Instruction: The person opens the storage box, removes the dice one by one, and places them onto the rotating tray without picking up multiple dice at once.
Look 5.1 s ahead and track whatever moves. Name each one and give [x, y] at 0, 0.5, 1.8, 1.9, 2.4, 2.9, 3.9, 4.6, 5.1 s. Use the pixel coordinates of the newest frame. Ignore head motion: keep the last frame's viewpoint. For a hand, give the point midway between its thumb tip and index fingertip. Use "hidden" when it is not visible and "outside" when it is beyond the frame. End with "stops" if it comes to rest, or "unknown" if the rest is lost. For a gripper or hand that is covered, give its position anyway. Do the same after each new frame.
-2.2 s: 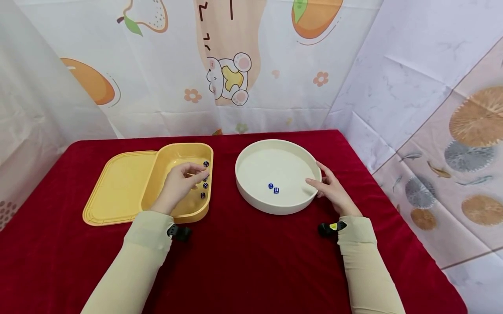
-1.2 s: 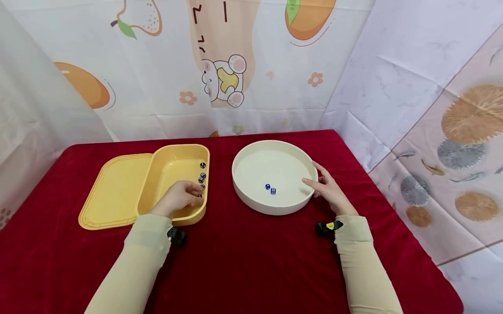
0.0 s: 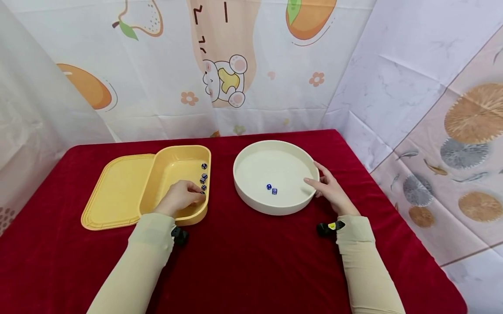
blue die with white pips: [202, 194] [202, 184] [239, 167] [243, 167] [255, 163] [261, 163] [261, 172] [261, 174] [263, 181]
left hand: [201, 197] [199, 188] [239, 170] [243, 170] [255, 166] [261, 165] [261, 174] stops

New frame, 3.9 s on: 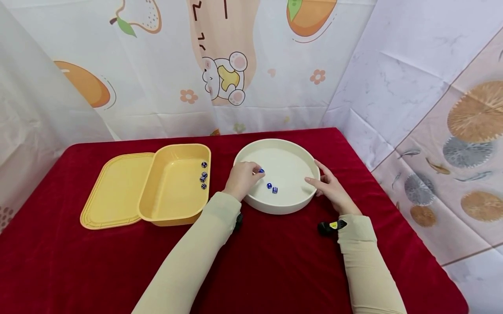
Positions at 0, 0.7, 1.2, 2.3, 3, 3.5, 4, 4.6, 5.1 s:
left hand: [261, 173] [261, 175] [261, 174] [245, 157] [205, 161] [199, 173] [200, 182] [201, 188] [201, 189]

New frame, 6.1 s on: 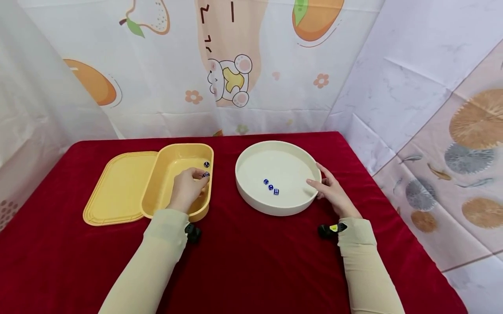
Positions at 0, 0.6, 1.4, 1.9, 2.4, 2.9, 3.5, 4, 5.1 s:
blue die with white pips: [204, 175] [201, 164] [221, 158] [238, 155] [255, 166] [265, 174] [264, 181] stops
left hand: [204, 176] [203, 165] [223, 158] [239, 156] [256, 166] [266, 176] [265, 183] stops

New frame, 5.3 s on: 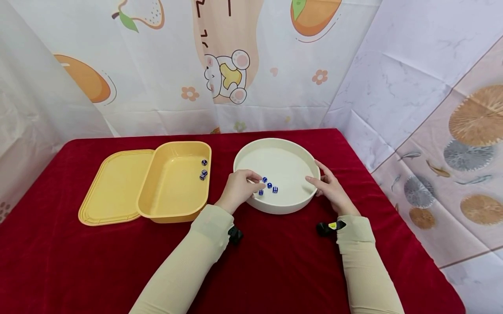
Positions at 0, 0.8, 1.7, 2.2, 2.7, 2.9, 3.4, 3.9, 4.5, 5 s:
left hand: [262, 184] [267, 174] [233, 136] [209, 133] [201, 139] [200, 140] [199, 150] [201, 157] [202, 162] [202, 163]

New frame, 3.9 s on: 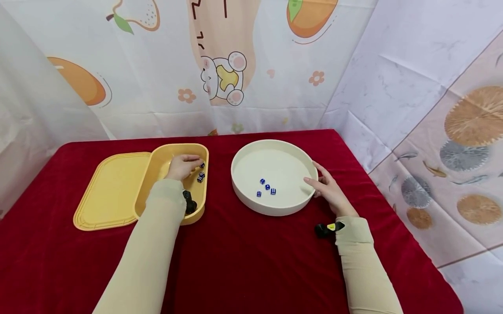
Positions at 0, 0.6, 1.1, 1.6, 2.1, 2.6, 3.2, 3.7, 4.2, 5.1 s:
blue die with white pips: [202, 165] [202, 165] [203, 165] [203, 166] [200, 157] [196, 148] [197, 131] [216, 128] [237, 125] [259, 155]
left hand: [198, 159] [199, 164] [200, 165] [200, 167] [199, 166] [196, 147] [197, 129] [215, 122] [239, 123] [261, 154]

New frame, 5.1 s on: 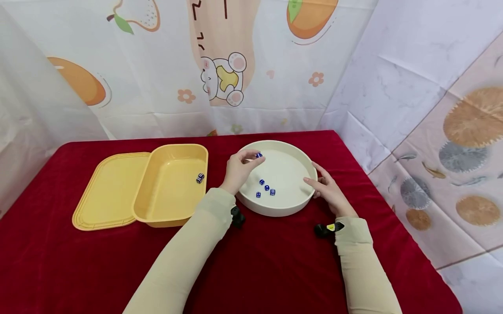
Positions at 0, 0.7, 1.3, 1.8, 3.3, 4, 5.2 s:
blue die with white pips: [259, 155] [266, 167] [271, 175] [270, 178] [271, 183] stops
left hand: [260, 154] [268, 169] [271, 176] [270, 180] [272, 171] [266, 150] [219, 132]

